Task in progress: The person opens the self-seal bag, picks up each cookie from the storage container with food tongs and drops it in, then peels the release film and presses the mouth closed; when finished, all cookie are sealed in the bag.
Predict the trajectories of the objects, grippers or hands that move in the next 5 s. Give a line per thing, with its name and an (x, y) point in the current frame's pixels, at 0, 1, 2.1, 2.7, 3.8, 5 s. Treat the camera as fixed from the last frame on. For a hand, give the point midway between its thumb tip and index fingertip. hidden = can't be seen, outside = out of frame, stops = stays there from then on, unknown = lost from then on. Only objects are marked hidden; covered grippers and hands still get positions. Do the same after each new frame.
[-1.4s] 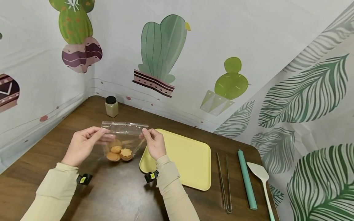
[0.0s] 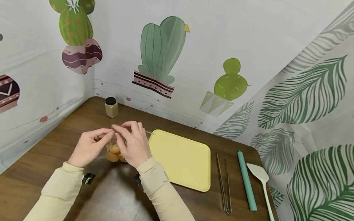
right hand: (114, 130) (115, 130) (116, 130) (117, 129) (128, 129) (144, 130)

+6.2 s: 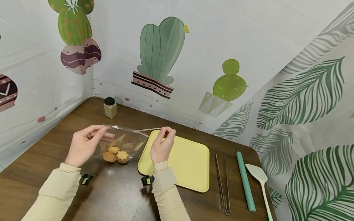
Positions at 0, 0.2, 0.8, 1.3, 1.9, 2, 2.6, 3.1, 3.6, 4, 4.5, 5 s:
thin release film strip: (150, 129) (152, 129) (157, 130) (162, 131) (169, 123) (171, 123) (155, 130) hidden hidden hidden hidden hidden
left hand: (107, 129) (107, 129) (105, 128) (104, 128) (103, 128) (103, 128) (103, 128) (102, 129) (102, 128) (101, 129) (99, 132) (100, 135)
right hand: (162, 129) (166, 129) (173, 130) (180, 130) (186, 131) (185, 131) (162, 131) (151, 134) (139, 137) (135, 140) (130, 145) (132, 141)

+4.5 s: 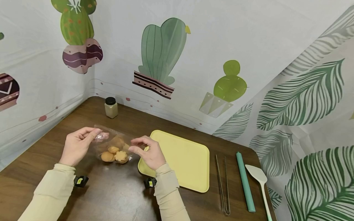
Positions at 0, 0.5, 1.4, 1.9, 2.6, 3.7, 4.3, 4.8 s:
right hand: (131, 145) (133, 141) (137, 140) (138, 138) (139, 136) (140, 136) (143, 136) (137, 137)

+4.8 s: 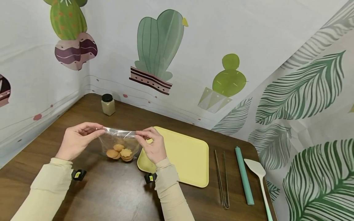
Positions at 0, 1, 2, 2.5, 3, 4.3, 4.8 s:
right hand: (135, 135) (137, 133) (131, 134) (127, 135) (127, 136) (134, 134) (131, 139)

